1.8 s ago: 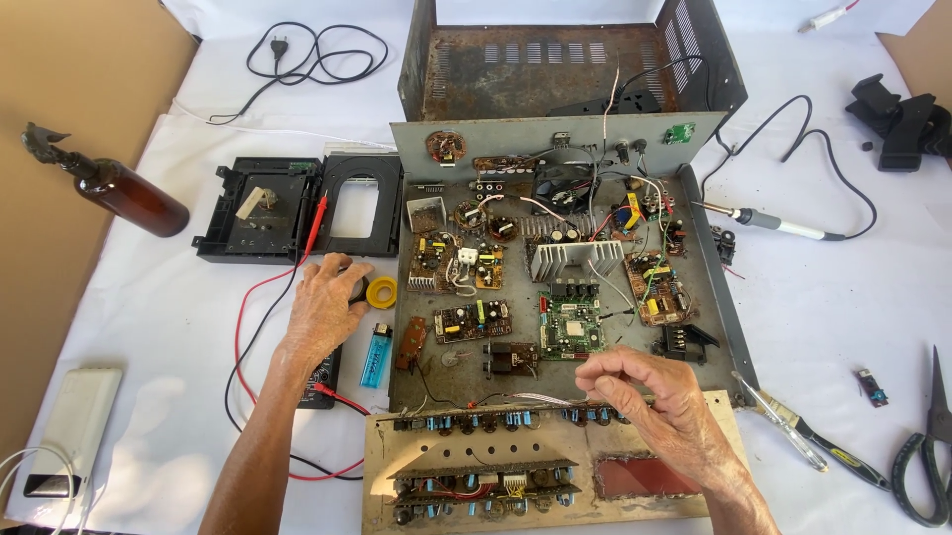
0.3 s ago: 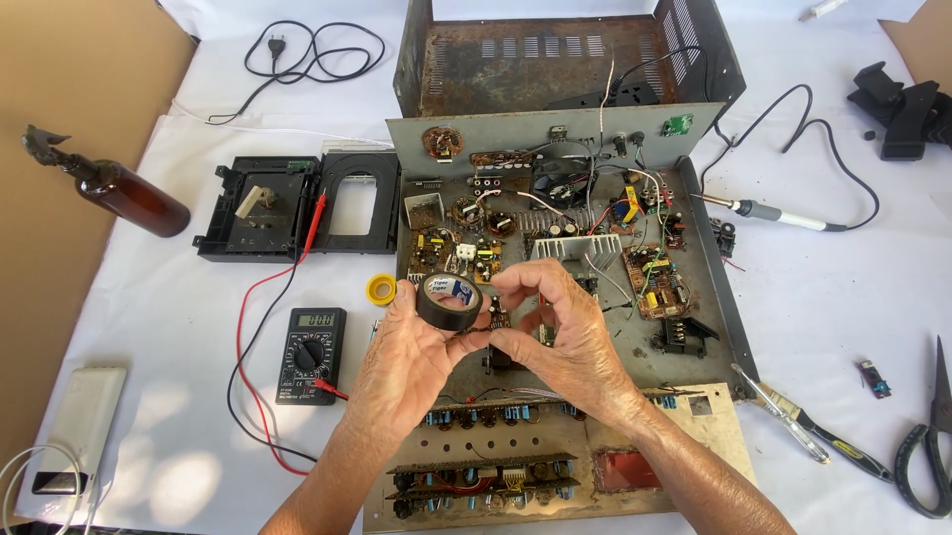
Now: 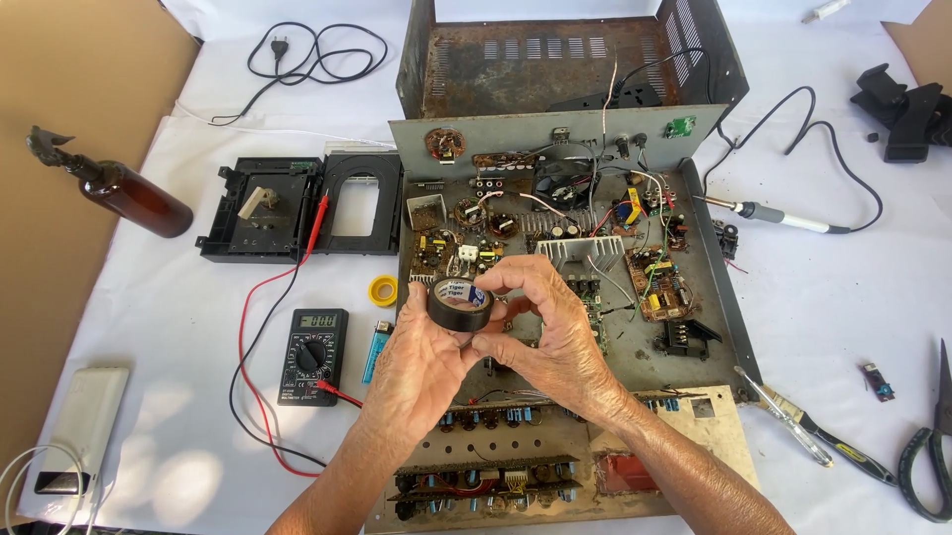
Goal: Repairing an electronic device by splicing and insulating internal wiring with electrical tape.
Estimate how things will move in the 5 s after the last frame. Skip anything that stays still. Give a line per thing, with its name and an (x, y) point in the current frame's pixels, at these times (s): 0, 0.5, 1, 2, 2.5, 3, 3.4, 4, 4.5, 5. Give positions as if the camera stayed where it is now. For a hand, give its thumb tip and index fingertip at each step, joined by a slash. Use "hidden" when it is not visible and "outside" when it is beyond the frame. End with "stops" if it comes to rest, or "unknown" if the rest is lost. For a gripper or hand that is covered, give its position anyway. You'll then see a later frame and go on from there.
black electrical tape roll: (460, 303) (478, 309) (479, 313) (478, 322) (485, 331) (484, 332) (488, 334) stops
left hand: (416, 284)/(469, 280) (480, 321)/(494, 282) (481, 333)/(488, 288) (497, 352)/(468, 295) (506, 367)/(475, 304) (473, 348)/(491, 303) (486, 355)/(492, 299) (487, 360)/(497, 305) (496, 370)/(488, 305) (497, 366)/(490, 302)
right hand: (468, 339)/(480, 280) (494, 324)/(486, 297) (488, 343)/(489, 296) (520, 325)/(521, 324) (533, 319)/(534, 336) (514, 355)/(505, 314) (527, 357)/(507, 323) (556, 356)/(517, 332) (532, 357)/(511, 332) (536, 349)/(516, 332)

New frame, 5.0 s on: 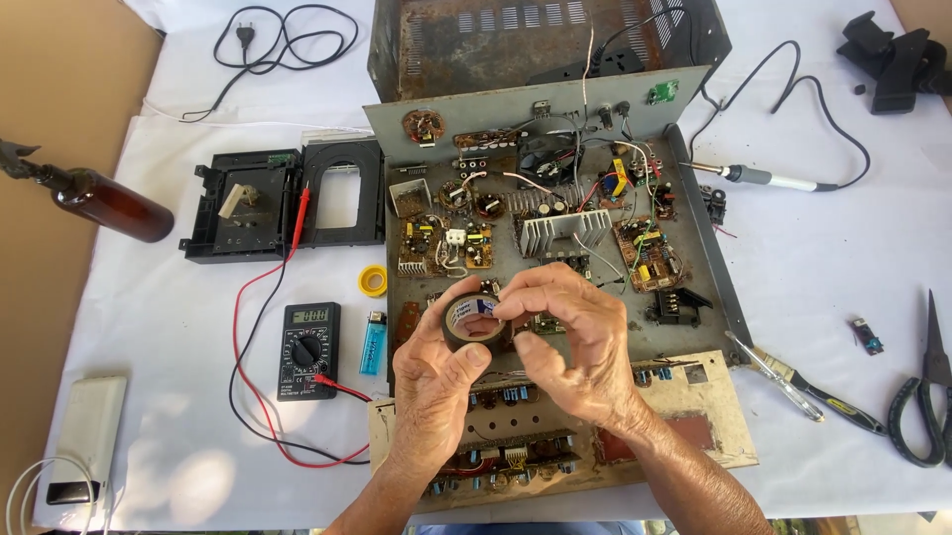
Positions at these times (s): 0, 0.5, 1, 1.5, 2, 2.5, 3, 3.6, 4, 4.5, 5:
black electrical tape roll: (476, 322) (473, 325) (472, 337) (473, 341) (481, 345) (487, 346) (481, 344) (482, 347) (480, 346) (492, 355) (499, 357)
left hand: (484, 349)/(475, 285) (476, 349)/(475, 290) (463, 358)/(477, 303) (480, 369)/(465, 307) (498, 377)/(468, 310) (499, 374)/(476, 311) (487, 370)/(472, 313) (494, 374)/(469, 317) (477, 371)/(475, 315) (510, 384)/(475, 321) (510, 384)/(488, 327)
right hand: (519, 330)/(500, 314) (530, 344)/(500, 312) (530, 343)/(512, 317) (511, 342)/(511, 341) (534, 344)/(528, 354) (539, 354)/(535, 352) (509, 361)/(518, 338) (522, 345)/(522, 343) (533, 351)/(519, 342) (542, 349)/(535, 355) (553, 366)/(548, 365)

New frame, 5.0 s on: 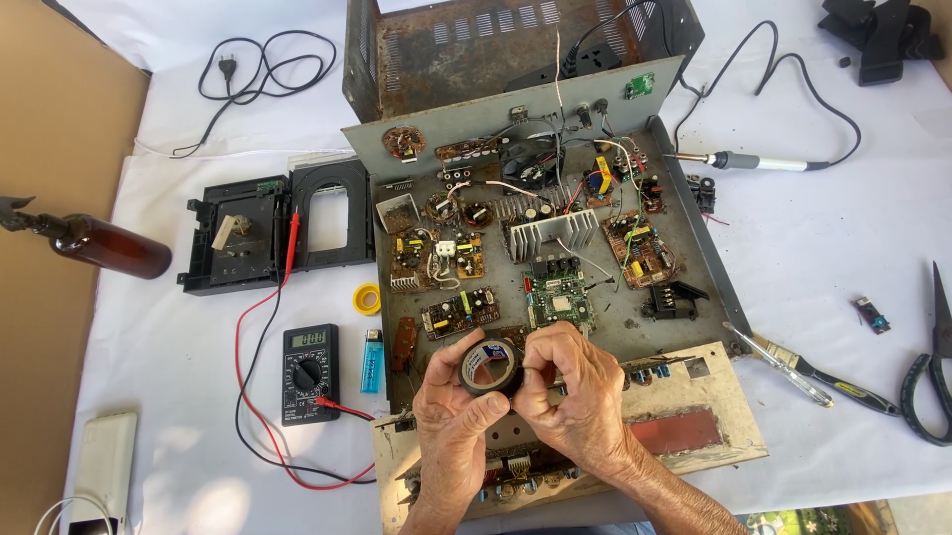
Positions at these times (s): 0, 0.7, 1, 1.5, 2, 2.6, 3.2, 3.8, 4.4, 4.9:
black electrical tape roll: (491, 369) (477, 367) (482, 368) (481, 373) (489, 373) (480, 379) (472, 377) (508, 407) (530, 413) (545, 416)
left hand: (504, 395)/(479, 338) (485, 389)/(469, 335) (496, 394)/(469, 338) (481, 398)/(478, 343) (488, 394)/(491, 343) (473, 401)/(485, 345) (463, 396)/(482, 343) (498, 444)/(518, 365) (531, 419)/(537, 397) (536, 409)/(533, 399)
right hand: (546, 373)/(539, 373) (531, 365)/(515, 359) (516, 368)/(523, 365) (534, 367)/(517, 376) (535, 369)/(531, 378) (549, 367)/(540, 371) (544, 371)/(538, 375) (532, 387)/(546, 392) (543, 388)/(559, 394) (547, 382)/(562, 388)

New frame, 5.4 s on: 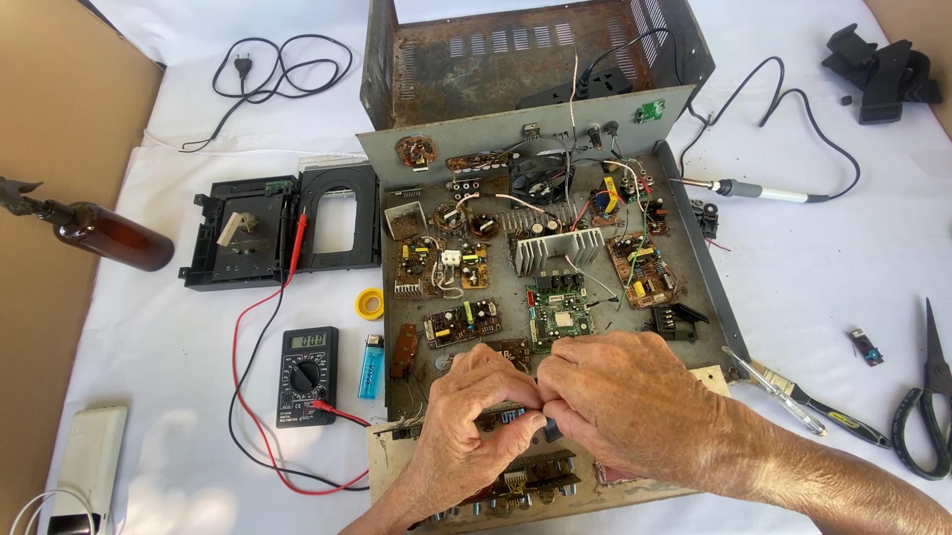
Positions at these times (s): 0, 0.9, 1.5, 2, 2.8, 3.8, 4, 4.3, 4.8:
black electrical tape roll: (550, 425) (536, 395) (547, 412) (548, 411) (548, 408) (524, 406) (522, 383) (482, 357) (407, 307)
black scissors: (931, 386) (931, 386) (931, 386) (931, 386) (931, 386) (931, 386) (931, 386) (944, 397) outside
left hand: (547, 419)/(545, 411) (524, 382)/(529, 386) (481, 383)/(517, 384) (502, 376)/(516, 383) (501, 372)/(522, 383) (523, 386)/(514, 392) (510, 374)/(508, 378) (468, 338)/(465, 345) (381, 279)/(382, 298)
right hand: (554, 398)/(569, 402) (540, 445)/(524, 358) (548, 443)/(525, 378) (550, 440)/(525, 373) (548, 436)/(527, 368) (834, 395)/(834, 381) (943, 430)/outside (930, 441)/outside (930, 407)/(929, 376)

